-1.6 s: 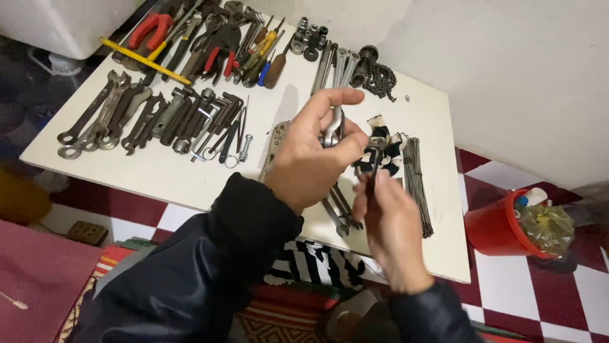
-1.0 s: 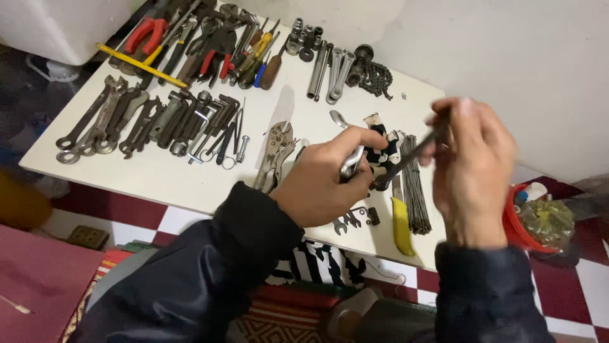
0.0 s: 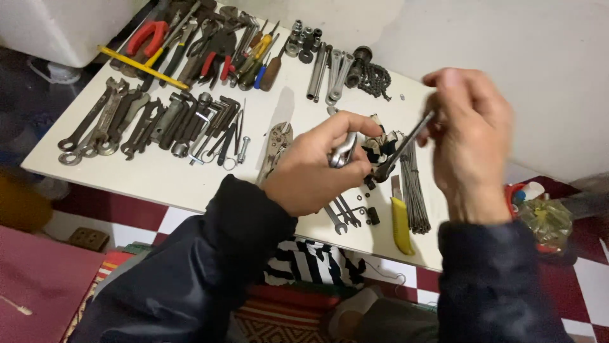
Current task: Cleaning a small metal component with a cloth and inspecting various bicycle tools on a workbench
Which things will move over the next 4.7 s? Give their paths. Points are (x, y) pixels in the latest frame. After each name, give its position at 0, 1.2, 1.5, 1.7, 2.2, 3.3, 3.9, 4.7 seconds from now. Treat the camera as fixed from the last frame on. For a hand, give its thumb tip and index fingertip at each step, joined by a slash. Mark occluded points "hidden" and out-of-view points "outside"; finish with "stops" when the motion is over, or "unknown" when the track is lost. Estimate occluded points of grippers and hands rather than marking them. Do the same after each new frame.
silver bicycle brake caliper: (344, 150) (309, 114) (318, 122) (340, 153) (308, 117) (337, 136) (313, 117) (329, 149)
small dark wrench: (405, 145) (359, 157) (369, 155) (396, 147) (343, 163) (395, 114) (371, 166) (367, 150)
left hand: (360, 166)/(379, 138) (336, 121)/(338, 85) (331, 128)/(343, 100) (353, 168)/(375, 148) (332, 121)/(339, 89) (347, 148)/(360, 113) (340, 126)/(328, 90) (342, 159)/(347, 135)
right hand: (445, 72)/(432, 82) (371, 169)/(358, 157) (404, 182)/(399, 167) (428, 83)/(419, 89) (336, 210)/(328, 199) (415, 72)/(422, 90) (377, 208)/(388, 202) (388, 117)/(387, 115)

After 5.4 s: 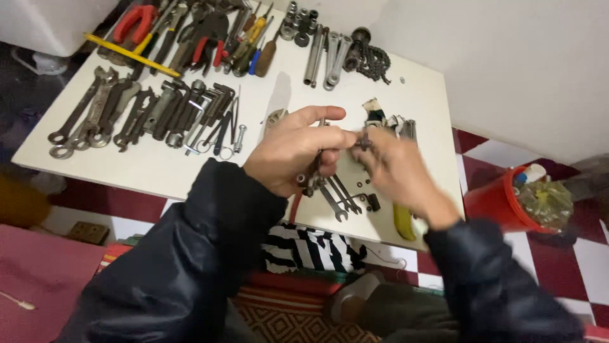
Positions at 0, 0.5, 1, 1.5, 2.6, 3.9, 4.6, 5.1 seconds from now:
silver bicycle brake caliper: (316, 167) (307, 111) (328, 137) (308, 151) (309, 149) (317, 175) (315, 157) (318, 140)
small dark wrench: (364, 143) (359, 140) (367, 141) (350, 144) (350, 141) (359, 152) (348, 147) (365, 145)
left hand: (350, 139)/(348, 116) (331, 119)/(316, 84) (344, 162)/(345, 129) (332, 115)/(316, 98) (332, 114)/(319, 95) (351, 140)/(346, 123) (331, 125)/(320, 106) (335, 156)/(333, 131)
right hand: (360, 150)/(354, 156) (402, 154)/(385, 140) (395, 102)/(391, 110) (356, 165)/(346, 186) (365, 167)/(353, 153) (355, 164)/(346, 166) (367, 174)/(373, 157) (397, 116)/(396, 112)

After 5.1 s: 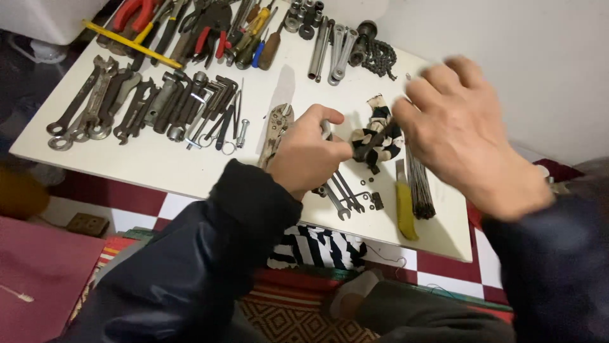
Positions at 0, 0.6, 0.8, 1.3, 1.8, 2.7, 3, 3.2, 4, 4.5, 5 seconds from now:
silver bicycle brake caliper: (326, 133) (320, 172) (322, 130) (321, 158) (315, 150) (320, 147) (318, 143) (322, 142) (326, 146) (317, 136) (327, 142)
small dark wrench: (379, 139) (378, 141) (381, 138) (369, 141) (367, 134) (348, 165) stops
black and cream striped cloth: (376, 133) (376, 133) (376, 133) (376, 133) (376, 133) (385, 120) (392, 118) (420, 95) (360, 136) (364, 150) (333, 150)
left hand: (344, 150)/(342, 125) (359, 151)/(353, 130) (341, 136)/(334, 114) (350, 132)/(346, 121) (349, 119)/(350, 102) (347, 121)/(341, 102) (344, 120)/(337, 100) (346, 120)/(339, 99) (339, 109)/(340, 98) (327, 86)/(332, 87) (341, 82)/(341, 95)
right hand: (408, 110)/(407, 107) (382, 118)/(376, 115) (423, 112)/(416, 119) (370, 148)/(366, 157) (363, 155)/(366, 156) (357, 148)/(375, 128) (400, 126)/(397, 121) (430, 108)/(441, 108) (366, 132)/(375, 108) (393, 118)/(388, 119) (352, 153)/(366, 111)

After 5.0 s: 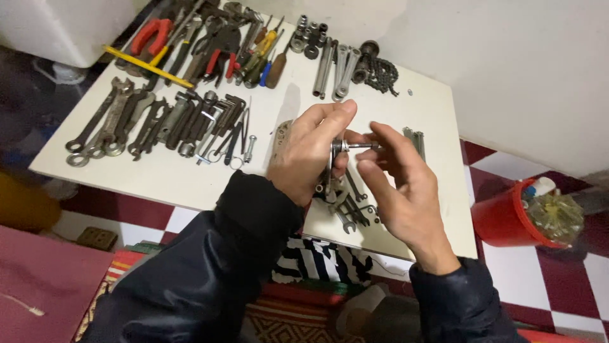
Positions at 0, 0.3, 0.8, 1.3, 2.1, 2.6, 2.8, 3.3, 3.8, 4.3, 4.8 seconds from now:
silver bicycle brake caliper: (335, 155) (348, 158) (404, 108) (400, 96) (387, 57) (388, 152) (393, 162) (367, 188) (341, 185) (361, 198) (374, 206)
black and cream striped cloth: (335, 172) (316, 177) stops
dark brake pad: (383, 213) (383, 213) (383, 213) (383, 213) (383, 213) (383, 213) (383, 213) (383, 213) (383, 213) (413, 200) (419, 171)
left hand: (349, 99)/(348, 111) (368, 109)/(348, 116) (346, 119)/(328, 123) (323, 142)/(322, 143) (331, 135)/(344, 151) (364, 133)/(398, 160) (373, 148)/(396, 165) (367, 156)/(358, 152) (335, 163)/(338, 163) (364, 156)/(373, 167) (396, 174)/(403, 184)
right hand: (359, 165)/(373, 125) (379, 152)/(373, 147) (429, 99)/(432, 104) (411, 78)/(415, 82) (415, 45)/(413, 56) (412, 183)/(409, 175) (408, 192)/(407, 186) (378, 238)/(393, 232) (391, 234)/(389, 210) (417, 217)/(410, 191) (424, 190)/(416, 157)

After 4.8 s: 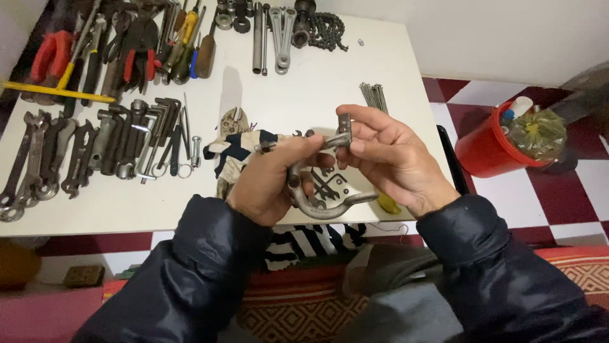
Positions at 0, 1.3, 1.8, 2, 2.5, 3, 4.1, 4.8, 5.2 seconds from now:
silver bicycle brake caliper: (306, 176) (336, 164) (338, 152) (340, 157) (348, 174) (342, 182) (340, 188) (307, 165) (300, 161)
dark brake pad: (344, 128) (355, 134) (349, 134) (348, 138) (350, 142) (345, 149) (339, 157) (305, 132) (296, 131)
left hand: (319, 137)/(333, 145) (378, 174)/(357, 137) (343, 163)/(331, 128) (349, 165)/(339, 133) (356, 158)/(362, 140) (349, 160)/(343, 148) (344, 166)/(339, 152) (310, 145)/(306, 133) (301, 146)/(302, 136)
right hand: (350, 147)/(338, 113) (357, 147)/(364, 129) (364, 142)/(366, 131) (361, 144)/(364, 132) (366, 150)/(368, 137) (361, 156)/(361, 142) (357, 156)/(357, 144) (366, 166)/(361, 158) (345, 168)/(340, 167)

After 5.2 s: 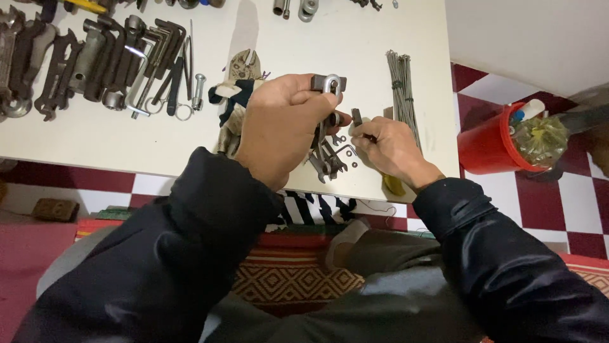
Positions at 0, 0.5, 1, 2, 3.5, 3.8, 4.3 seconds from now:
silver bicycle brake caliper: (326, 119) (336, 124) (342, 125) (346, 134) (344, 130) (346, 128) (350, 132)
dark brake pad: (328, 83) (340, 90) (344, 90) (347, 97) (343, 95) (346, 95) (352, 98)
left hand: (334, 101)/(332, 90) (342, 107)/(336, 93) (349, 105)/(343, 97) (362, 111)/(359, 99) (356, 109)/(349, 101) (356, 111)/(349, 99) (363, 112)/(360, 101)
right hand: (359, 138)/(354, 136) (347, 141)/(345, 143) (345, 143)/(350, 142) (360, 100)/(368, 86) (362, 140)/(364, 137) (366, 137)/(367, 137) (385, 106)/(397, 70)

